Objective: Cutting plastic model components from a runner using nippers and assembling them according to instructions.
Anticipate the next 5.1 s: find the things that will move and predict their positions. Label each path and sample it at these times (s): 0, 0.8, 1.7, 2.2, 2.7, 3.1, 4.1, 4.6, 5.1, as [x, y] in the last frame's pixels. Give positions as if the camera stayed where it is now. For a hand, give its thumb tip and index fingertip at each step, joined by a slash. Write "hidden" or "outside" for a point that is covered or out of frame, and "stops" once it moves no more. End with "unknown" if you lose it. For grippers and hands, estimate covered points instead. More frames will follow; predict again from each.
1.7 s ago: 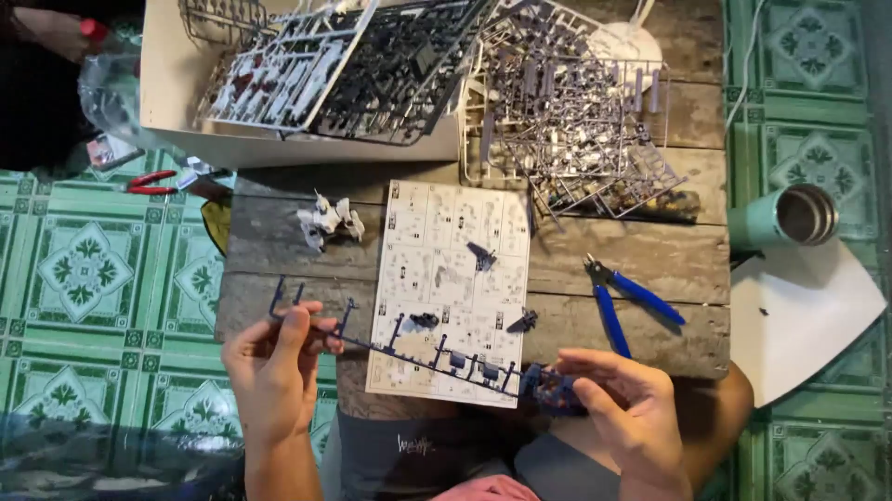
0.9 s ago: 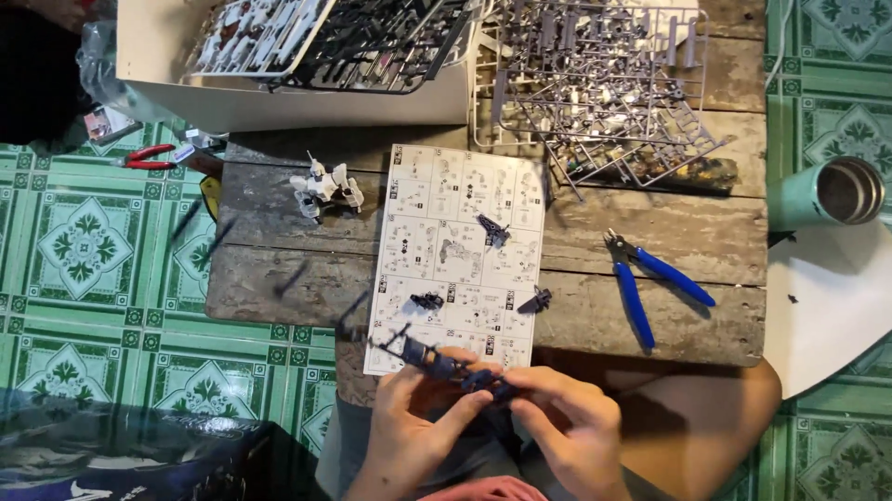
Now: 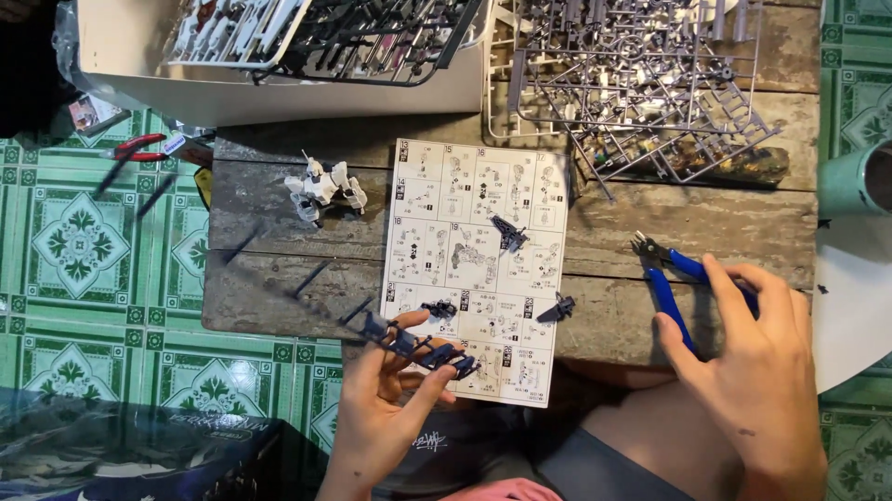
long dark blue plastic runner: [314, 306] [330, 250] [431, 244] [461, 190] [547, 182] [526, 180] [508, 190] [537, 191] [525, 201]
blue-handled nippers: [672, 276] [709, 366] [601, 329] [618, 322] [615, 365] [600, 367] [569, 377] [579, 381] [579, 379]
left hand: [450, 374]/[425, 319] [436, 376]/[420, 310] [456, 372]/[446, 313] [467, 355]/[457, 291] [505, 352]/[502, 289] [511, 359]/[505, 301] [499, 370]/[489, 335] [510, 364]/[505, 332] [508, 360]/[505, 329]
right hand: [671, 318]/[708, 257] [691, 370]/[695, 329] [576, 332]/[587, 304] [598, 323]/[609, 296] [604, 390]/[585, 324] [592, 394]/[572, 327] [558, 401]/[558, 356] [570, 401]/[576, 362] [575, 400]/[580, 359]

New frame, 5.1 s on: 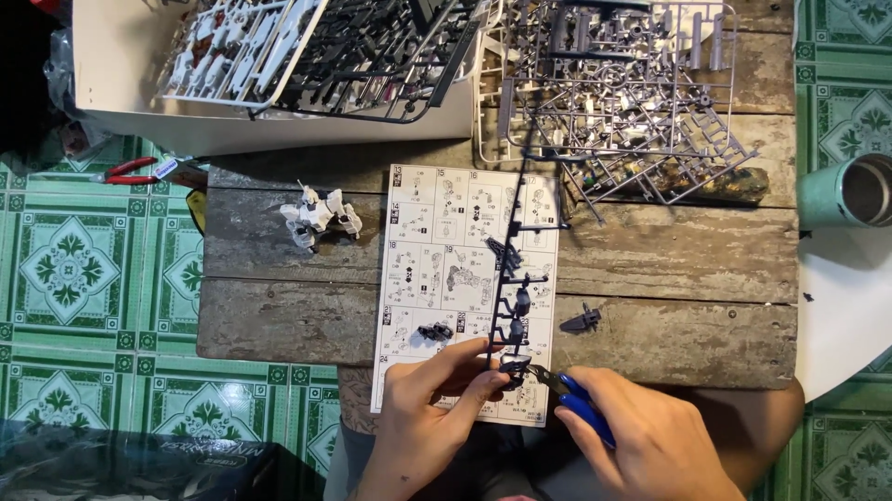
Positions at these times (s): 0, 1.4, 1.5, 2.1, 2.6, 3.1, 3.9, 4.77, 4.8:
long dark blue plastic runner: [513, 223] [543, 209] [529, 231] [515, 205] [520, 199] [524, 201] [495, 203] [523, 211] [517, 205]
blue-handled nippers: [571, 395] [576, 368] [573, 364] [565, 380] [561, 378] [557, 372] [553, 363] [554, 355] [557, 356]
left hand: [501, 379]/[497, 349] [506, 375]/[502, 326] [503, 366]/[497, 319] [503, 368]/[501, 317] [507, 368]/[497, 322] [509, 363]/[495, 323] [513, 356]/[496, 316] [502, 350]/[494, 311] [502, 349]/[494, 310]
right hand: [568, 417]/[572, 375] [572, 387]/[568, 354] [576, 393]/[561, 341] [567, 409]/[547, 352] [564, 406]/[550, 343] [555, 399]/[554, 357] [555, 387]/[580, 359] [557, 379]/[574, 342] [557, 382]/[572, 339]

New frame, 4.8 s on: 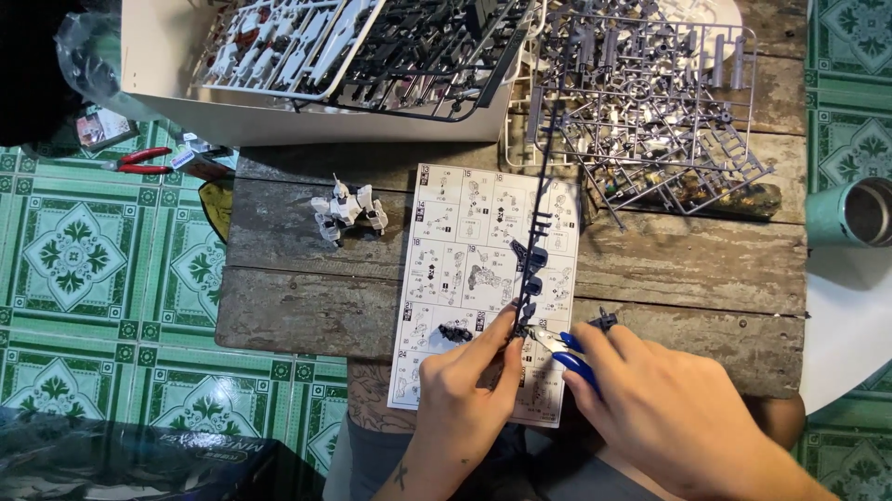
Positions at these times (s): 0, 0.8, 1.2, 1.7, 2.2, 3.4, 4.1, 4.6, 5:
long dark blue plastic runner: [538, 206] [547, 202] [528, 223] [535, 217] [576, 240] [676, 244] [483, 204] [399, 240] [373, 277]
blue-handled nippers: [570, 355] [674, 288] [674, 288] [674, 288] [674, 288] [674, 288] [674, 288] [674, 288] [668, 293]
dark blue armor piece with peg: hidden hidden hidden hidden [551, 365] [553, 381] [610, 312] [552, 308] [552, 308]
left hand: [518, 345]/[512, 306] [516, 351]/[527, 314] [543, 343]/[539, 313] [538, 338]/[552, 333] [523, 368]/[531, 304] [559, 375]/[552, 338] [503, 350]/[490, 335] [493, 359]/[486, 332] [500, 354]/[481, 340]
right hand: [568, 381]/[583, 340] [627, 330]/[646, 280] [547, 352]/[548, 343] [542, 366]/[542, 356] [549, 357]/[550, 347] [555, 373]/[567, 372] [598, 314]/[618, 295] [631, 309]/[652, 279] [656, 326]/[680, 287]

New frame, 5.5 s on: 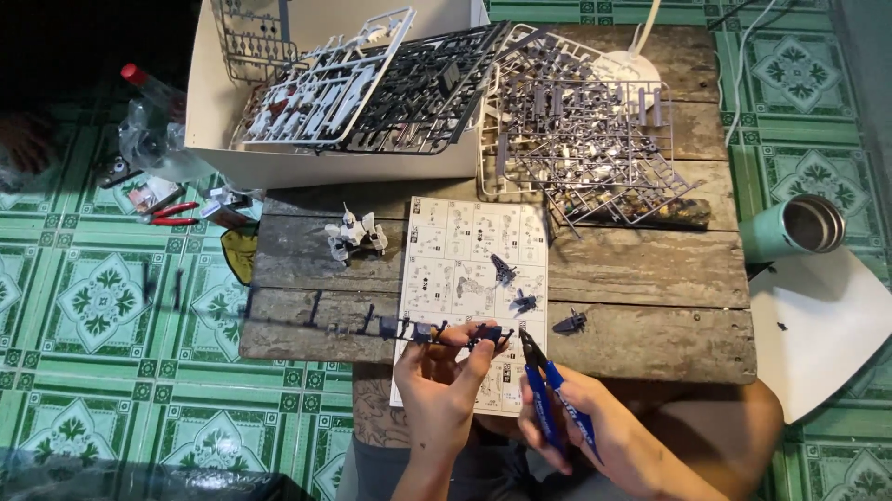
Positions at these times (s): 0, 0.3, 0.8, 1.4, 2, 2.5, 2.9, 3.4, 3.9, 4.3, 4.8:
long dark blue plastic runner: [348, 328] [325, 363] [367, 421] [417, 381] [355, 371] [376, 308] [433, 317] [422, 257] [439, 251] [438, 241] [421, 227]
blue-handled nippers: [544, 384] [527, 393] [520, 396] [525, 379] [570, 368] [559, 364] [553, 368] [560, 378] [556, 374] [556, 375] [651, 306]
left hand: [487, 344]/[470, 344] [487, 344]/[477, 357] [492, 355]/[471, 372] [495, 352]/[474, 348] [507, 356]/[482, 327] [509, 365]/[501, 334] [515, 370]/[494, 319] [519, 371]/[496, 324] [518, 374]/[476, 311] [519, 370]/[474, 311] [511, 344]/[489, 307]
right hand: [559, 381]/[527, 405] [542, 392]/[500, 408] [531, 398]/[490, 375] [536, 390]/[503, 401] [580, 402]/[570, 332] [566, 392]/[561, 329] [548, 378]/[565, 345] [556, 402]/[565, 341] [545, 388]/[561, 344] [549, 391]/[571, 365] [653, 338]/[660, 288]

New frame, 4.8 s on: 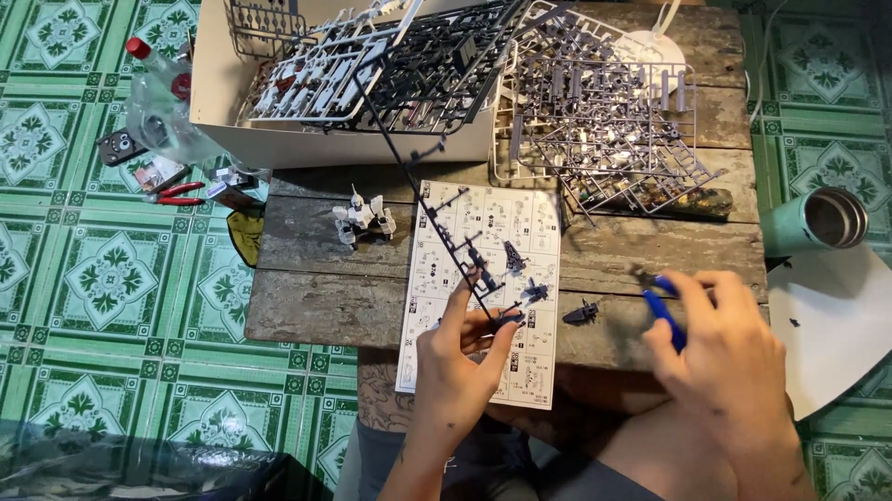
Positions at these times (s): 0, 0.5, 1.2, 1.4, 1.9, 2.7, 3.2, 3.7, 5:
long dark blue plastic runner: [425, 209] [432, 215] [437, 221] [455, 200] [465, 192] [316, 53] [328, 51] stops
dark blue armor piece with peg: [535, 291] [535, 291] [535, 291] [535, 291] [535, 291] [535, 291] [535, 291] [514, 288] [506, 284]
small dark blue armor piece: hidden hidden [480, 316] [489, 321] [492, 322] [627, 318] [614, 313] [604, 319] [542, 355]
left hand: [515, 329]/[493, 291] [503, 319]/[476, 274] [447, 313]/[435, 259] [443, 312]/[431, 272] [449, 320]/[453, 292] [235, 95]/[250, 72] [512, 295]/[520, 268] [506, 300]/[513, 270] [537, 364]/[542, 333]
right hand: [660, 327]/[669, 277] [610, 312]/[613, 276] [496, 322]/[485, 312] [503, 327]/[492, 314] [507, 334]/[501, 324] [629, 322]/[642, 314] [620, 317]/[629, 313] [614, 324]/[620, 321] [551, 355]/[555, 354]

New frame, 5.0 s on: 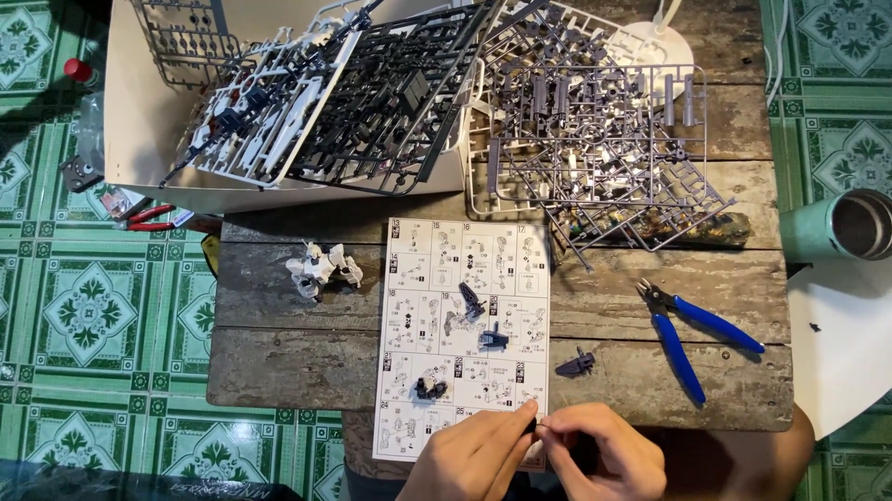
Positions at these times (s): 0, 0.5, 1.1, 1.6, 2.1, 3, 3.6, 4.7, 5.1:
blue-handled nippers: [677, 320] [677, 320] [689, 360] [606, 477] [623, 476] [587, 476] [562, 459] [603, 494] outside
small dark blue armor piece: [534, 426] [521, 428] [509, 411] [566, 486] [558, 497] [565, 496] [529, 499] outside outside
left hand: [528, 437]/[532, 403] [532, 444]/[532, 404] [516, 436]/[514, 390] [564, 500]/[573, 462] outside/[560, 472] outside/[567, 466] outside/[529, 469] outside/[582, 493] outside
right hand: [544, 423]/[548, 425] [589, 421]/[581, 415] [678, 379]/[712, 326] outside/[607, 437] [620, 487]/[603, 449] outside/[566, 469] [519, 500]/[547, 433] outside/[579, 429] outside/[630, 461]

